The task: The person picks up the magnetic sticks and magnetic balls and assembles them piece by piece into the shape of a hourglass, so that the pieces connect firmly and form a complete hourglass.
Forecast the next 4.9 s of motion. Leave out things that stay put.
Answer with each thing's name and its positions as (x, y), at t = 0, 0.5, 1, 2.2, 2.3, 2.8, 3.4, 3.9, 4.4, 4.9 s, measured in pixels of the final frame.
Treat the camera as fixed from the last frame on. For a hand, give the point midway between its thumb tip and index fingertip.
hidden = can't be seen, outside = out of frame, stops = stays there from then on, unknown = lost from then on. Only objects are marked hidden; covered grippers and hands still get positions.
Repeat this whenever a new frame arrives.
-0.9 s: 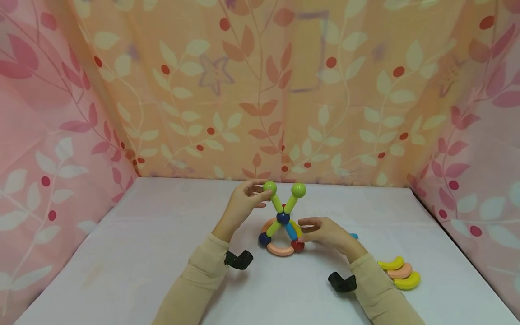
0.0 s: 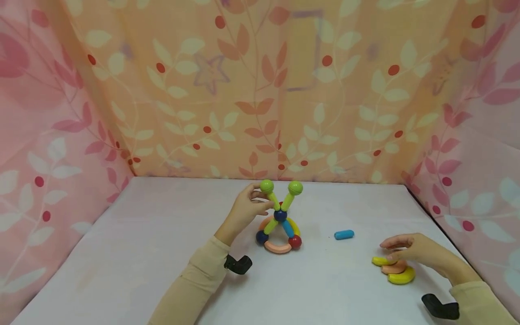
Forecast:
yellow curved magnetic stick: (383, 261) (376, 249) (361, 227) (294, 174) (291, 173) (285, 173) (280, 177) (281, 180) stops
left hand: (271, 195) (271, 197) (271, 197) (271, 197) (272, 198) (267, 187) (266, 187) (265, 187) (268, 185) (272, 180)
right hand: (384, 252) (378, 252) (363, 228) (295, 171) (294, 172) (287, 172) (283, 176) (283, 178) (303, 181) (290, 235)

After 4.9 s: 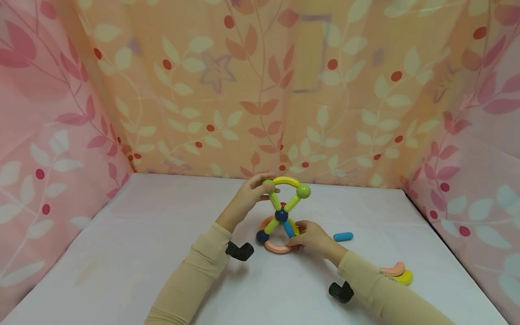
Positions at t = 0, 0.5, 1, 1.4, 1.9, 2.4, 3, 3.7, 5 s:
green magnetic ball: (268, 187) (267, 197) (270, 201) stops
yellow curved magnetic stick: (286, 181) (279, 182) stops
blue straight magnetic stick: (343, 237) (343, 237) (343, 237) (343, 238) (304, 212) (294, 208) stops
red magnetic ball: (283, 206) (283, 206) (283, 206) (283, 206) (283, 206) (283, 206) (283, 206) (282, 204) (309, 197)
right hand: (291, 235) (291, 231) (319, 222) (336, 240) (304, 209) (295, 205) (296, 199) (281, 206) (309, 196)

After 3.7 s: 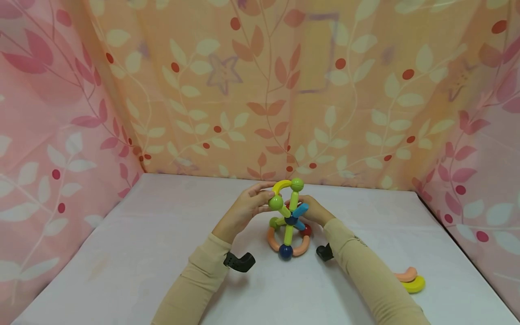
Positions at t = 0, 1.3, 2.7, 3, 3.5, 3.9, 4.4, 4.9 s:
red magnetic ball: (288, 206) (315, 199) (309, 203) stops
peach curved magnetic stick: (408, 275) (408, 275) (408, 275) (408, 275) (404, 276) (396, 265) (376, 253) (356, 235)
right hand: (287, 207) (315, 198) (374, 219) (404, 241) (411, 264) (404, 260) (381, 247) (352, 229)

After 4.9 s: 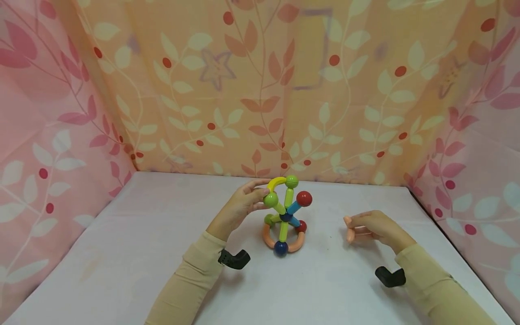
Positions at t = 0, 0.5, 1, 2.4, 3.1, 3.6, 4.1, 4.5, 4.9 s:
green magnetic ball: (271, 200) (271, 199) (271, 200) (270, 200) (271, 200) (284, 209) stops
yellow curved magnetic stick: (275, 181) (275, 181) (275, 181) (275, 181) (275, 182) (273, 192) (273, 194) stops
peach curved magnetic stick: (350, 230) (325, 187) (316, 185) (306, 189) (307, 189) (298, 183) stops
left hand: (269, 186) (269, 187) (269, 187) (269, 187) (265, 210) (264, 231) (265, 181) (273, 183) (274, 185)
right hand: (346, 224) (322, 182) (315, 178) (304, 183) (302, 227) (299, 218) (392, 237) (417, 271) (394, 270)

